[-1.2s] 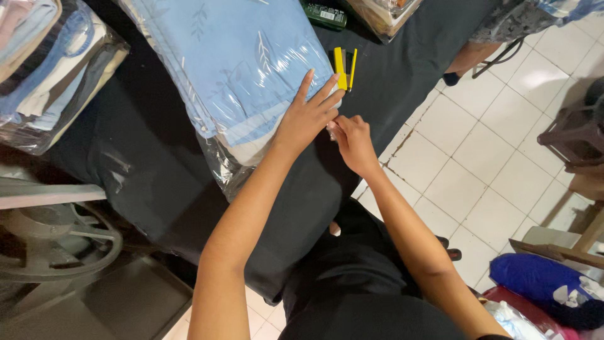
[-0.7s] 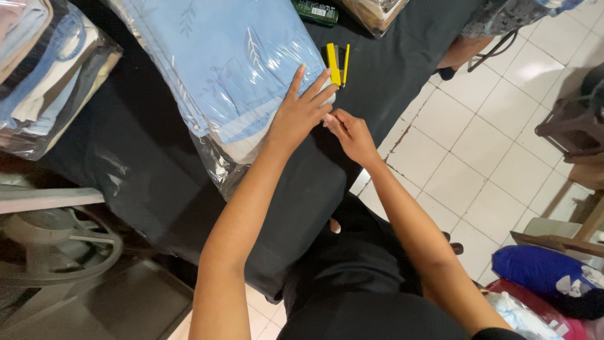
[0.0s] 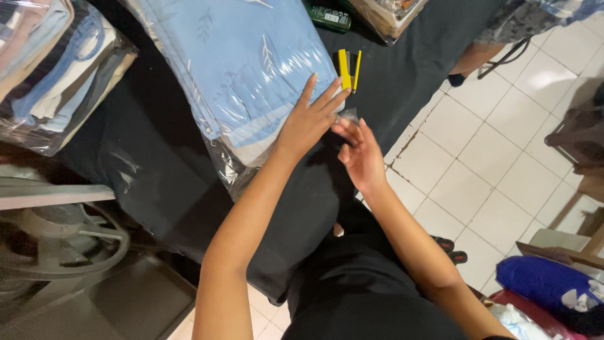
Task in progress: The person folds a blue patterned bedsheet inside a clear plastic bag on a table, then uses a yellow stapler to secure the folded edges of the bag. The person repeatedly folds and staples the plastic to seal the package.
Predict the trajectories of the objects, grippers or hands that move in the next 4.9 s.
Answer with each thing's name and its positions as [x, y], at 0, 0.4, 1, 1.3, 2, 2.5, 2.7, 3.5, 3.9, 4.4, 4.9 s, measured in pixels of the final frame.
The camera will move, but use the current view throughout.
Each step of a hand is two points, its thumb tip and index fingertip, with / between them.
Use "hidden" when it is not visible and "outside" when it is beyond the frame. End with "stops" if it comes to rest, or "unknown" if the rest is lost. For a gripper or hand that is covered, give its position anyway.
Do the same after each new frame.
blue patterned bedsheet in clear plastic bag: [251, 66] [252, 67] [250, 65] [249, 61] [251, 76] [248, 76] [246, 76] [238, 75] [236, 82] stops
left hand: [332, 117]/[328, 113] [334, 113]/[333, 106] [336, 114]/[349, 99] [334, 116]/[338, 109] [314, 156]/[324, 144] [315, 150]/[325, 150] [309, 151]/[316, 144] [304, 157]/[302, 154] [293, 174]/[290, 162] [282, 172]/[278, 160] [274, 164]/[275, 155]
right hand: [353, 112]/[331, 109] [325, 119]/[333, 99] [325, 103]/[324, 109] [343, 108]/[321, 113] [317, 134]/[309, 141] [312, 135]/[321, 162] [310, 142]/[304, 155] [312, 163]/[310, 143] [294, 168]/[276, 162] [285, 167]/[276, 160] [276, 154]/[272, 151]

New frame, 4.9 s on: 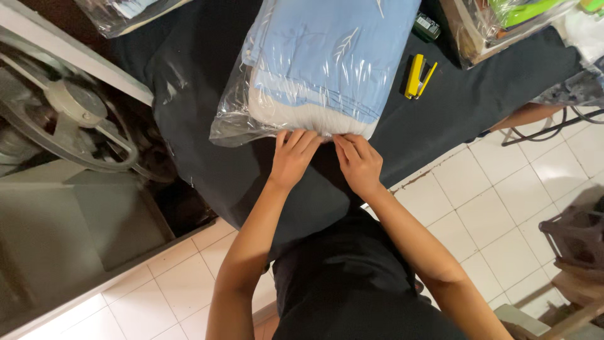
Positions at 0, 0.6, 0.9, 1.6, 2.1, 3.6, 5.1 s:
blue patterned bedsheet in clear plastic bag: [326, 48] [325, 52] [328, 49] [329, 51] [330, 50] [334, 61] [344, 68]
yellow stapler: [418, 76] [418, 76] [418, 76] [418, 76] [418, 76] [379, 180] [364, 168]
left hand: [318, 142]/[322, 133] [318, 144]/[323, 136] [322, 145]/[332, 134] [326, 136]/[329, 132] [330, 144]/[334, 131] [349, 142]/[351, 139] [344, 148]/[348, 141]
right hand: [331, 130]/[332, 124] [337, 142]/[325, 127] [335, 137]/[329, 127] [337, 143]/[333, 129] [345, 141]/[332, 119] [385, 159]/[373, 149] [366, 129]/[353, 133]

